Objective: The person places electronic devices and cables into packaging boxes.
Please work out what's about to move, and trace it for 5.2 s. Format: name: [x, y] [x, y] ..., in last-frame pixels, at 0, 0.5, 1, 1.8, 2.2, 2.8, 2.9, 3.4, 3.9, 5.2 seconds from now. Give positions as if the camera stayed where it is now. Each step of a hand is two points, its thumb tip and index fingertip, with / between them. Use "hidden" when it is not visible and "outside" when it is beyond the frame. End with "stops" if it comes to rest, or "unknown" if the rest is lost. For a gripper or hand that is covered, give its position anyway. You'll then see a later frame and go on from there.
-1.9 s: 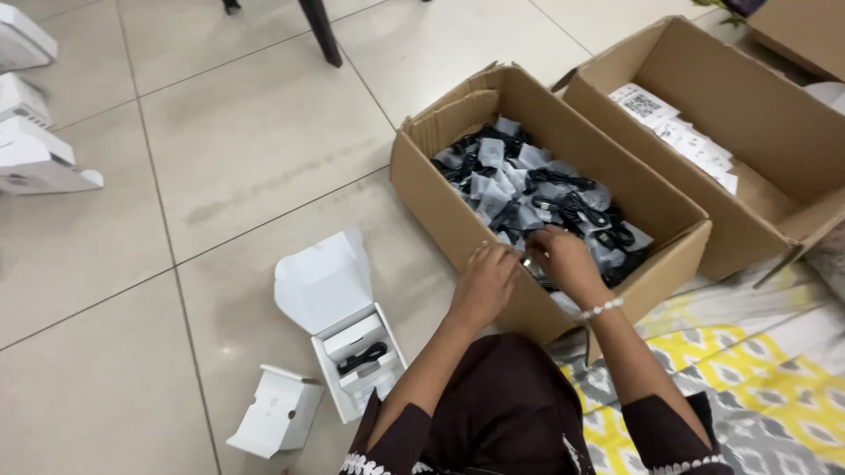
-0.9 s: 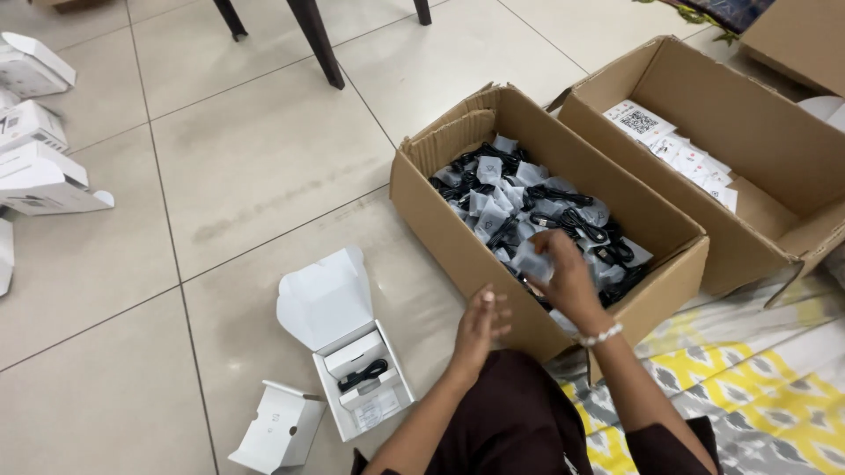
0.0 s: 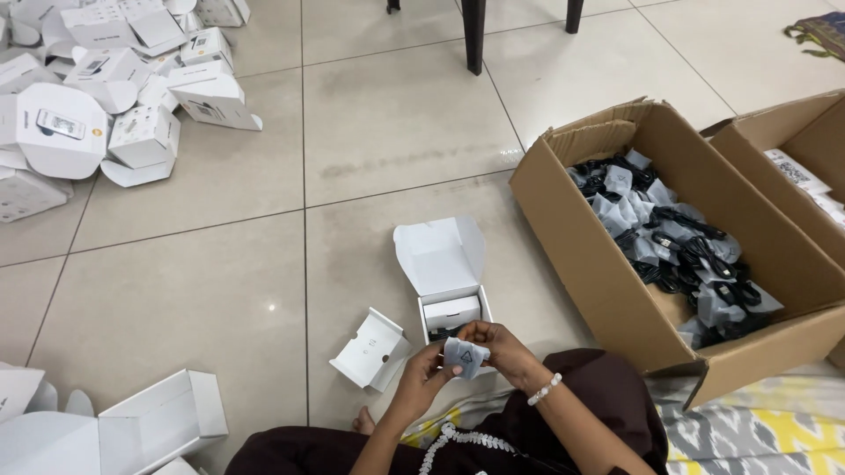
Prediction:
white cardboard insert: [371, 350] [371, 350] [371, 350] [371, 350] [371, 350] [373, 348] [374, 350] [461, 314] [480, 314] [472, 319]
adapter in translucent bag: [463, 356] [462, 353] [459, 338] [449, 327] [449, 324] [467, 324] [467, 324] hidden hidden hidden
left hand: [461, 368]/[458, 346] [463, 356]/[453, 356] [439, 346]/[440, 336] [436, 336]/[438, 335] [438, 337]/[439, 335] [368, 387]/[325, 350] [370, 385]/[334, 345] [432, 344]/[422, 285] [453, 345]/[448, 284] [449, 348]/[446, 295]
right hand: [464, 346]/[460, 338] [468, 373]/[466, 335] [474, 354]/[465, 322] [465, 340]/[460, 315] [463, 341]/[456, 314] [407, 322]/[369, 296] [406, 335]/[368, 299] [498, 330]/[487, 266] [517, 329]/[507, 280] [502, 343]/[497, 286]

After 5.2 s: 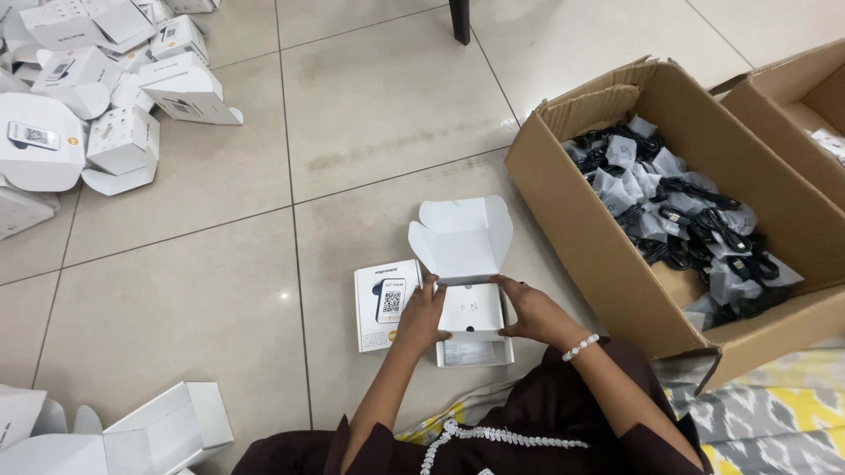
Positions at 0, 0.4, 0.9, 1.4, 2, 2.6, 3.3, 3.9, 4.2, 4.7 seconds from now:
white product box: [467, 280] [469, 281] [470, 284] [473, 293] [452, 288] [452, 288] [452, 296] [465, 321] [461, 328] [461, 331]
white cardboard insert: [470, 310] [477, 312] [478, 315] [474, 320] [454, 323] [454, 325] [459, 323] hidden hidden hidden
left hand: [448, 341]/[442, 286] [456, 345]/[445, 287] [459, 352]/[446, 289] [454, 354]/[445, 293] [422, 351]/[421, 306] [444, 358]/[417, 301] [423, 265]/[401, 272] [442, 331]/[439, 322] [445, 340]/[421, 305] [451, 390]/[431, 327]
right hand: [501, 336]/[493, 276] [514, 332]/[502, 274] [513, 338]/[495, 270] [511, 343]/[491, 274] [485, 340]/[472, 282] [478, 359]/[477, 275] [483, 237]/[507, 235] [487, 323]/[491, 288] [479, 340]/[494, 289] [503, 380]/[483, 316]

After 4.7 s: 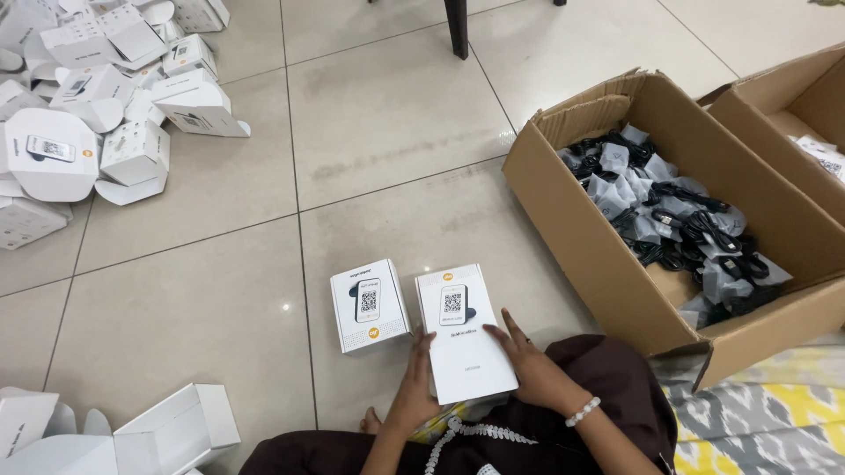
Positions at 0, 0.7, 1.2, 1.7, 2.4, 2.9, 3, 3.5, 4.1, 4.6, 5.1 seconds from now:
white product box: [463, 332] [455, 336] [455, 328] [469, 343] [837, 442] outside [844, 406] [785, 401] stops
white product box: [370, 306] [370, 306] [370, 306] [370, 306] [370, 306] [370, 306] [370, 306] [370, 306] [433, 322] [472, 357] [433, 317]
left hand: [454, 393]/[434, 330] [420, 330]/[414, 333] [420, 349]/[417, 322] [446, 357]/[425, 318] outside/[703, 385] [800, 452]/[746, 403] [790, 442]/[758, 403] [437, 307]/[436, 294] [411, 345]/[401, 347] [421, 356]/[388, 311] [406, 331]/[396, 318]
right hand: [505, 382]/[485, 319] [491, 321]/[497, 324] [484, 331]/[485, 296] [499, 325]/[496, 316] outside outside outside [516, 324]/[514, 313] [461, 335]/[472, 318] [464, 333]/[439, 264] [477, 330]/[469, 322]

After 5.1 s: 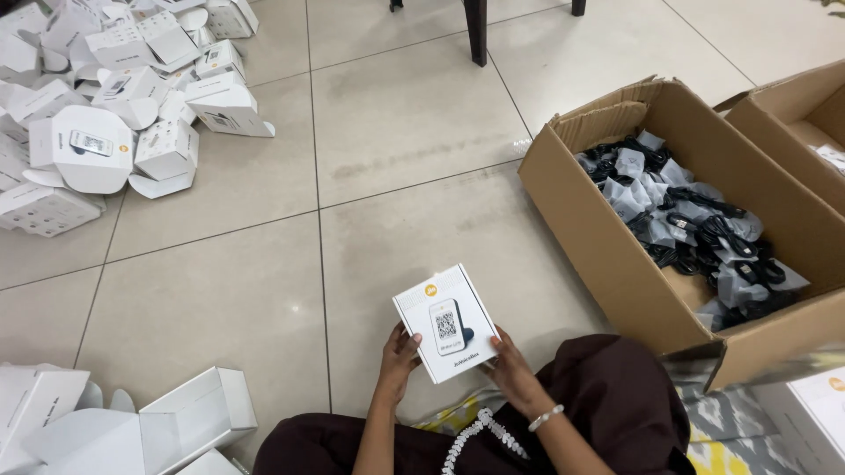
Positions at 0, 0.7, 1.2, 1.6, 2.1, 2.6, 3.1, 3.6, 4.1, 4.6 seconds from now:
white product box: [448, 322] [477, 358] [474, 331] [468, 328] [462, 315] stops
white cardboard insert: hidden hidden [481, 360] [475, 358] [484, 374] [397, 366] [372, 370] stops
left hand: [421, 335]/[411, 322] [432, 346]/[423, 341] [441, 365]/[440, 359] [439, 363]/[439, 356] [492, 392]/[481, 325] [392, 324]/[396, 314] [455, 363]/[444, 335] [581, 309]/[580, 282] [669, 278]/[661, 271] [515, 359]/[507, 332]
right hand: [492, 336]/[484, 327] [514, 382]/[519, 374] [491, 294]/[499, 266] [474, 355]/[477, 309] [499, 364]/[492, 324] [511, 347]/[510, 325] [490, 362]/[487, 357] [592, 305]/[594, 287] [649, 278]/[640, 259] [670, 260]/[679, 250]

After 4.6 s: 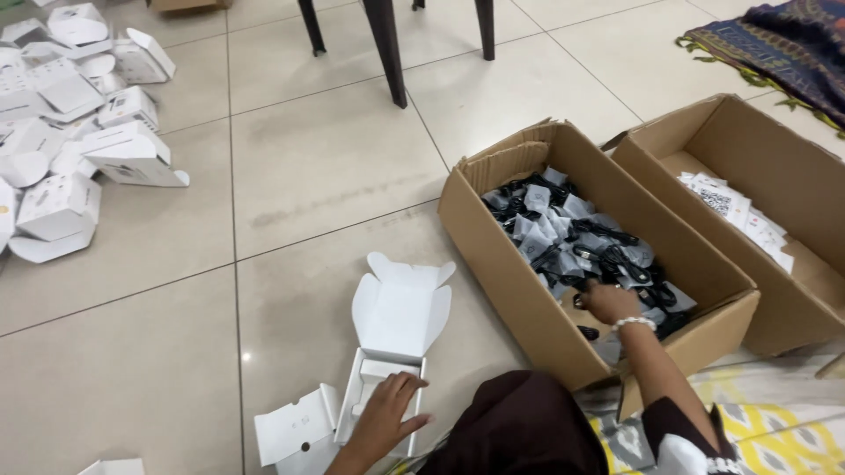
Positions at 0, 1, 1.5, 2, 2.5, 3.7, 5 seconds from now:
coiled black USB cable: [584, 296] [392, 398] [405, 393] [392, 394] stops
adapter in translucent bag: hidden hidden hidden hidden hidden [509, 336] [402, 459]
left hand: [433, 414]/[425, 384] [411, 438]/[400, 429] [413, 428]/[404, 412] [580, 362]/[591, 332] [573, 370]/[587, 338] [509, 360]/[502, 320] [403, 463]/[401, 438]
right hand: [584, 293]/[592, 282] [396, 404]/[390, 396] [417, 395]/[410, 387] [595, 293]/[592, 291] [631, 304]/[625, 299] [516, 307]/[515, 309] outside/[393, 444]

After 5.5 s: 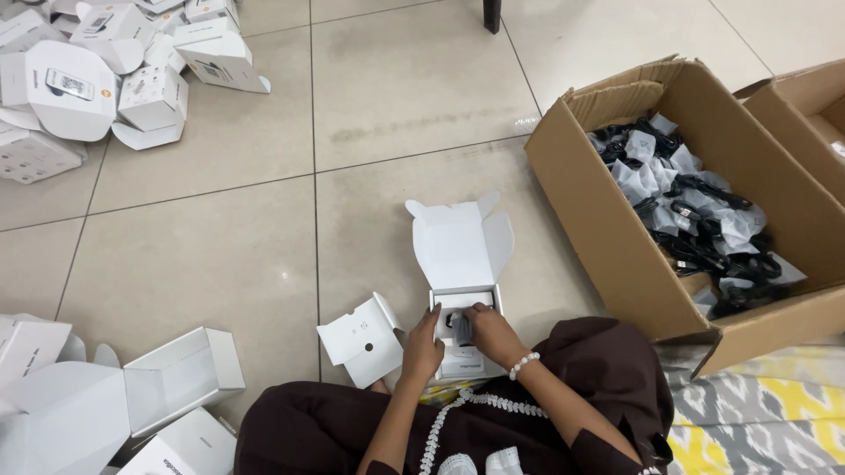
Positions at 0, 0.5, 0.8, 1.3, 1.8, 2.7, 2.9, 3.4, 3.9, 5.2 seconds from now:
white product box: [463, 293] [463, 293] [463, 293] [463, 293] [463, 293] [463, 293] [463, 293] [463, 293] [463, 293] [475, 280]
white cardboard insert: [362, 340] [362, 340] [362, 340] [362, 340] [362, 340] [481, 320] [488, 328] [489, 329] [485, 337] [475, 327]
adapter in translucent bag: [465, 327] [464, 324] [468, 320] [468, 319] [504, 320] hidden hidden hidden hidden hidden
left hand: [438, 340]/[436, 303] [458, 357]/[438, 303] [450, 334]/[440, 310] [456, 349]/[433, 308] [355, 363]/[354, 300] [447, 325]/[456, 263] [455, 333]/[470, 274] [453, 331]/[475, 277] [450, 346]/[470, 278] [431, 261]/[427, 255]
right hand: [475, 334]/[463, 312] [475, 338]/[469, 308] [474, 337]/[470, 309] [462, 330]/[467, 302] [450, 323]/[448, 308] [521, 342]/[526, 268] [525, 354]/[530, 289] [524, 356]/[531, 294] [514, 367]/[519, 293] [491, 242]/[501, 228]

